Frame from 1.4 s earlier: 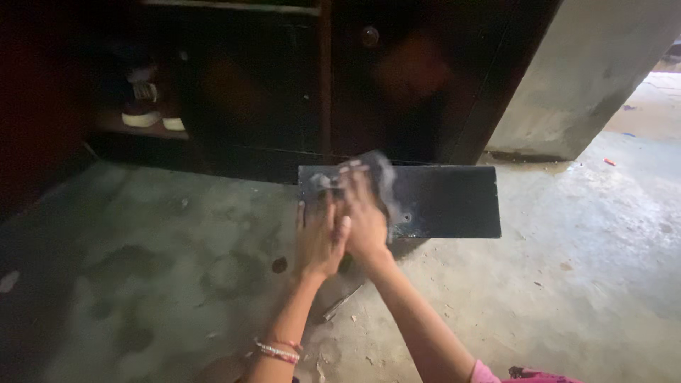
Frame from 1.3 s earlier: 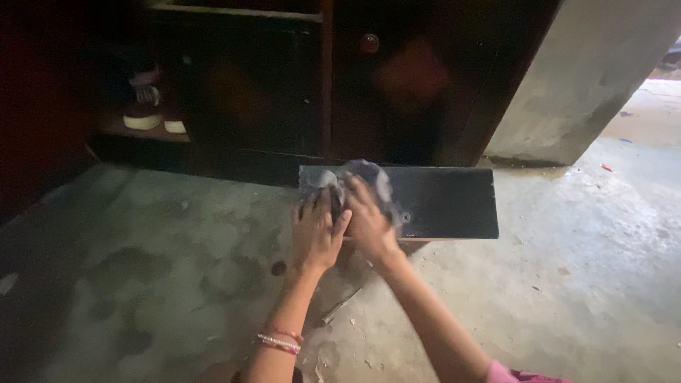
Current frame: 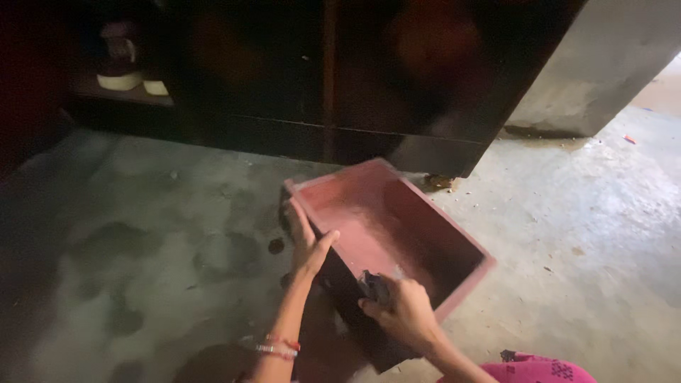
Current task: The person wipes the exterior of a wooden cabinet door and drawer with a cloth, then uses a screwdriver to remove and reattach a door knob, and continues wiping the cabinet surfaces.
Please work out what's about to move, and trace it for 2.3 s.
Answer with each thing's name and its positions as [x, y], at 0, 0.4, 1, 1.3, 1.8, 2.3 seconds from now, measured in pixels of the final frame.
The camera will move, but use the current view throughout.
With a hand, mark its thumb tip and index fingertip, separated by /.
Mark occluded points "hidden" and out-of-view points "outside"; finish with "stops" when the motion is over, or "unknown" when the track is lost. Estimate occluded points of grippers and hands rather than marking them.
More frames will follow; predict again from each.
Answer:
wooden drawer with black front: [385, 255] [448, 252] [455, 241] [452, 238] stops
dark grey cloth: [375, 287] [387, 250] [454, 229] [402, 256] [407, 203] [430, 246]
left hand: [339, 232]/[293, 203] [390, 210]/[378, 197] [391, 253]/[374, 220] [386, 252]/[371, 219] stops
right hand: [367, 305]/[376, 292] [375, 256]/[392, 249] [426, 241]/[450, 231] [395, 294]/[376, 280] [382, 215]/[388, 198] [444, 273]/[429, 250]

